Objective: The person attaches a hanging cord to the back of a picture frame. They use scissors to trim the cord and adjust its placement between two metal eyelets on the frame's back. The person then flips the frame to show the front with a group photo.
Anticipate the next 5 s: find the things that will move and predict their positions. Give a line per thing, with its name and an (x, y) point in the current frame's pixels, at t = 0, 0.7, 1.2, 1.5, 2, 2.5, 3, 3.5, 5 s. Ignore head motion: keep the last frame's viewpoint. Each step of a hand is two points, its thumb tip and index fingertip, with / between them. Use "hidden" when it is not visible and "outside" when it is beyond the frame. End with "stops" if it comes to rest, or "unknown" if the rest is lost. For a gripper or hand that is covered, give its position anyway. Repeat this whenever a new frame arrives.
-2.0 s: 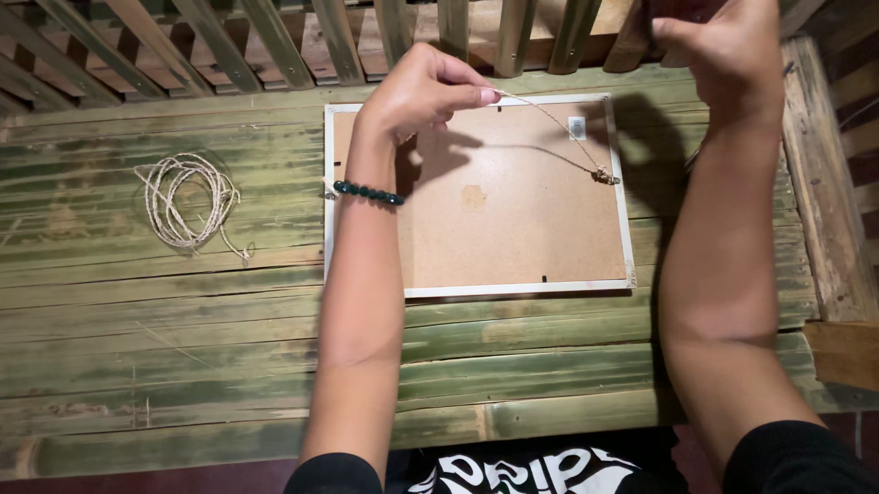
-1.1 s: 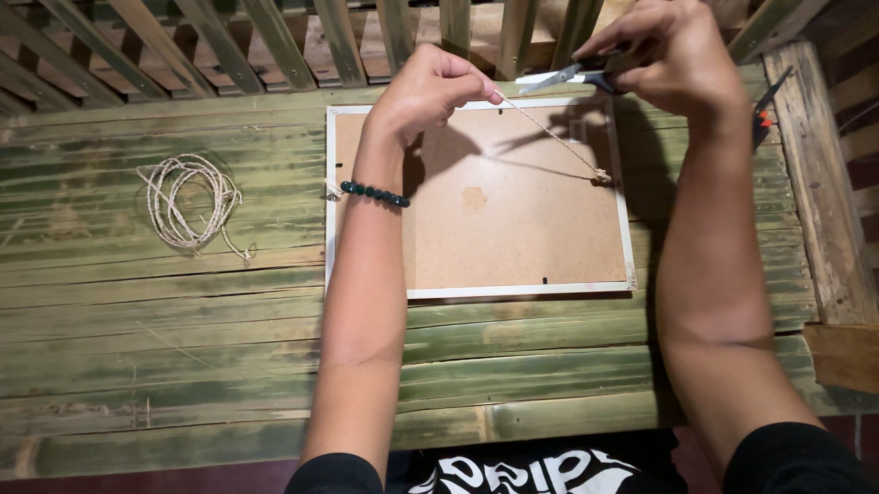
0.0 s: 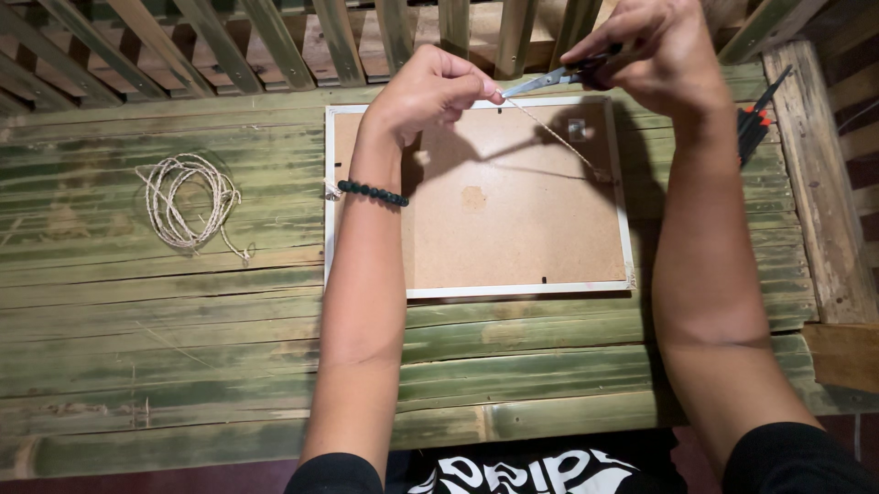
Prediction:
black-handled scissors: (564, 74) (561, 74) (559, 74) (565, 68) (563, 79) (561, 82) (560, 81) (620, 38) (562, 72)
right hand: (607, 78)/(581, 53) (594, 81)/(573, 54) (603, 71)/(575, 53) (607, 55)/(577, 44) (607, 88)/(574, 53) (601, 93)/(572, 59) (592, 68)/(579, 64) (632, 43)/outside (613, 69)/(582, 46)

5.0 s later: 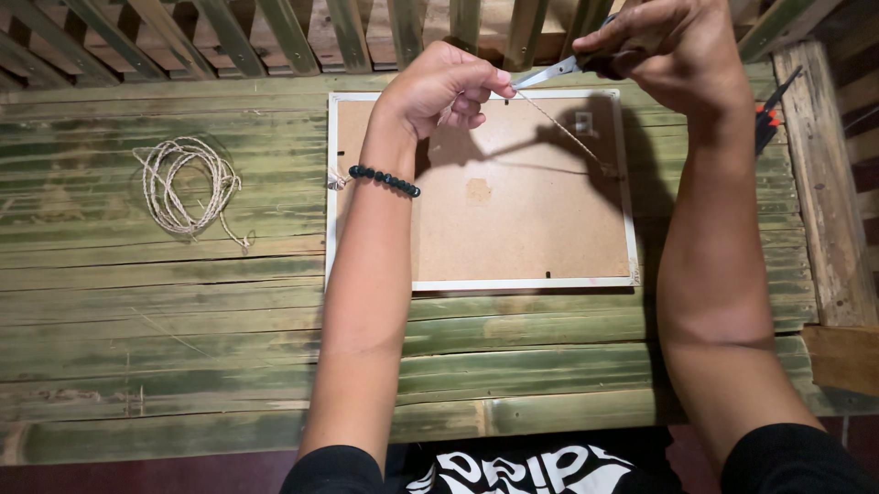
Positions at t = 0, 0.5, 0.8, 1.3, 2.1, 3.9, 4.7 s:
black-handled scissors: (573, 65) (571, 65) (588, 46) (573, 67) (572, 68) hidden (549, 60)
twine hanging cord: (516, 91) (513, 93) (517, 91) (515, 91) (511, 93) (484, 75) (495, 94)
left hand: (505, 78)/(508, 90) (503, 78)/(505, 95) (508, 87)/(496, 95) (501, 77)/(504, 94) (499, 73)/(502, 91) (480, 55)/(474, 84) (451, 87)/(473, 88)
right hand: (625, 63)/(595, 38) (613, 55)/(591, 49) (643, 52)/(602, 27) (630, 72)/(590, 48) (609, 59)/(595, 51) unknown

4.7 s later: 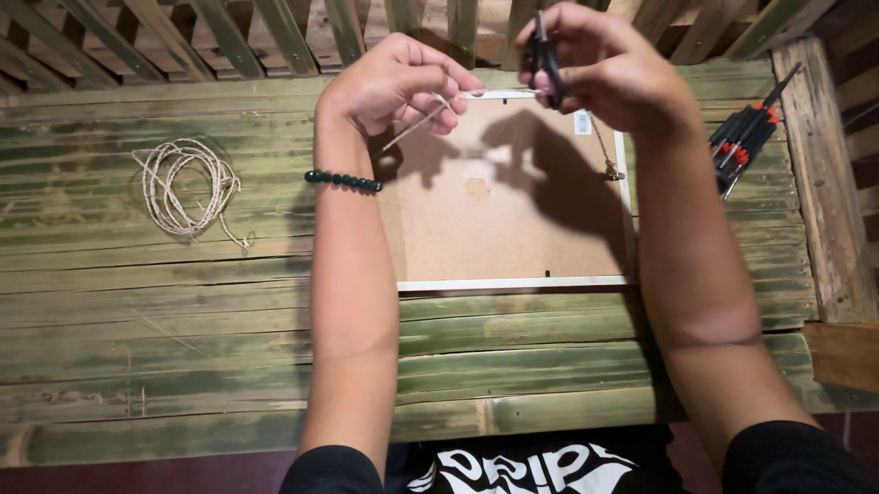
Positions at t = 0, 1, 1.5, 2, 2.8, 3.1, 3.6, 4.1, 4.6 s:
black-handled scissors: (545, 59) (578, 52) (558, 59) (556, 65) (567, 55) (574, 35) (556, 41) (566, 39) (583, 34)
twine hanging cord: (492, 93) (502, 78) (498, 73) (494, 79) (496, 72) (503, 59) (503, 62) (500, 81) (500, 88)
white picture frame: (482, 188) (502, 167) stops
left hand: (447, 87)/(470, 88) (477, 83)/(479, 91) (472, 78)/(473, 83) (477, 87)/(472, 91) (475, 81)/(474, 83) (462, 76)/(480, 69) (461, 74)/(483, 36) (427, 87)/(452, 79) (408, 113)/(425, 100)
right hand: (543, 74)/(525, 39) (584, 67)/(575, 14) (606, 63)/(575, 37) (600, 71)/(575, 39) (607, 54)/(582, 31) (609, 44)/(600, 23) (550, 55)/(546, 9) (559, 51)/(556, 9) (583, 47)/(576, 14)

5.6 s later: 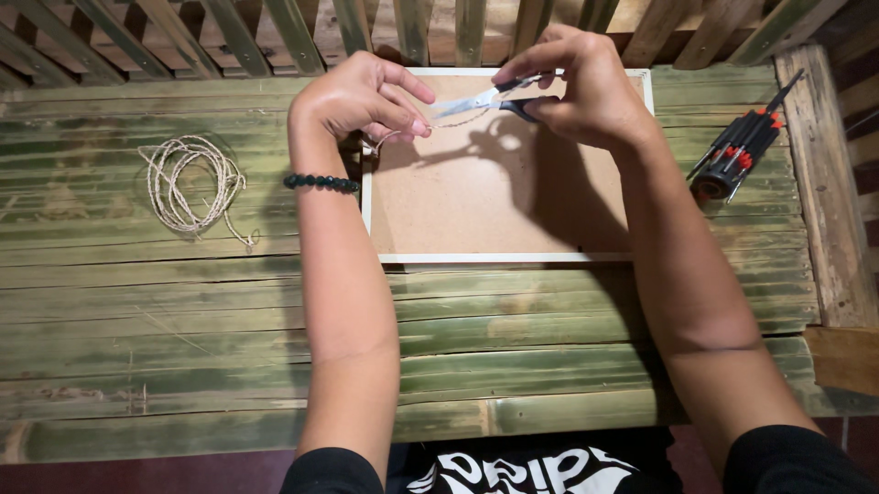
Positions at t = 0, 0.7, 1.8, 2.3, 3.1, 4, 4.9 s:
black-handled scissors: (494, 97) (527, 69) (488, 126) (488, 122) (491, 123) (507, 85) (492, 110)
twine hanging cord: (467, 121) (486, 137) (481, 159) (482, 155) (484, 158) (491, 141) (489, 152)
left hand: (416, 126)/(426, 100) (411, 137)/(432, 101) (419, 136)/(428, 80) (422, 133)/(428, 79) (420, 136)/(430, 81) (418, 123)/(420, 72) (418, 122)/(421, 71)
right hand: (525, 110)/(498, 77) (533, 85)/(522, 44) (520, 134)/(495, 113) (516, 129)/(497, 110) (522, 128)/(498, 108) (532, 101)/(513, 75) (523, 114)/(498, 91)

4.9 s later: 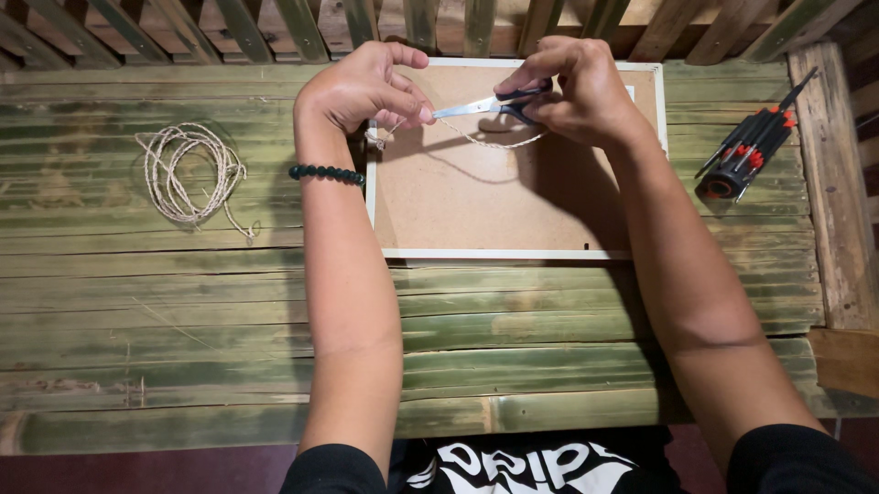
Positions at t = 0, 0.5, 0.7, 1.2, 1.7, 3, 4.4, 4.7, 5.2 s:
black-handled scissors: (496, 103) (498, 99) (514, 68) (599, 27) (609, 25) stops
twine hanging cord: (492, 145) (492, 143) (494, 129) (507, 88) (506, 92) (506, 99) (510, 92) (510, 92) (510, 81)
left hand: (420, 114)/(423, 61) (419, 114)/(422, 63) (418, 110)/(420, 61) (415, 97)/(432, 71) (426, 88)/(440, 88) (368, 122)/(366, 124) (439, 117)/(463, 89) (442, 115)/(462, 92) (451, 102)/(453, 105)
right hand: (527, 107)/(503, 84) (531, 101)/(508, 82) (530, 81)/(517, 56) (591, 14)/(597, 12) (602, 5)/(610, 2) outside stops

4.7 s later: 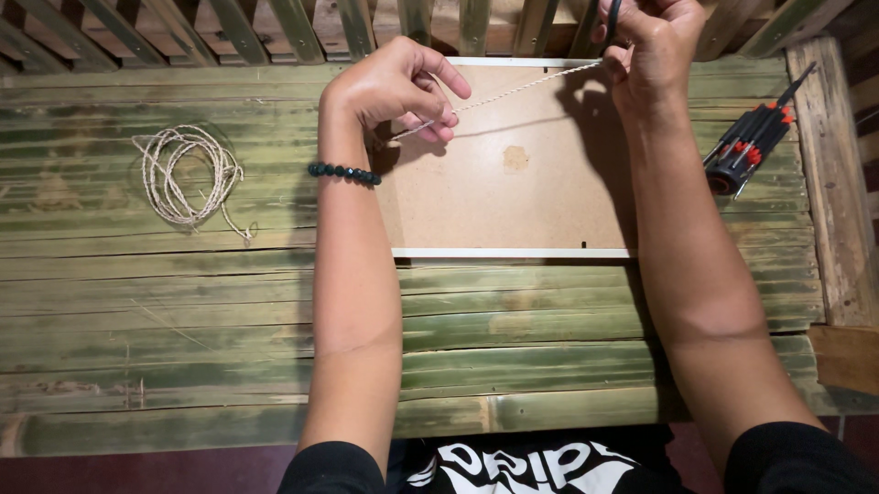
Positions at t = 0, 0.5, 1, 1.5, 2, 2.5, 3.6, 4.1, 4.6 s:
black-handled scissors: (611, 23) (609, 19) (605, 17) (599, 17) (595, 17) (573, 32) (561, 46) stops
twine hanging cord: (508, 92) (507, 81) (509, 71) (517, 66) (520, 54) (514, 49) (509, 62) stops
left hand: (440, 115)/(460, 92) (448, 103)/(451, 106) (472, 86)/(477, 87) (501, 75)/(496, 82) (493, 64)/(495, 69) (481, 51)/(483, 48) (482, 65)/(482, 61) stops
right hand: (611, 0)/(615, 1) outside outside (594, 3)/outside (588, 14)/outside (610, 45)/(587, 12) (599, 47)/(575, 28) (603, 49)/(576, 22) (606, 50)/(579, 29)

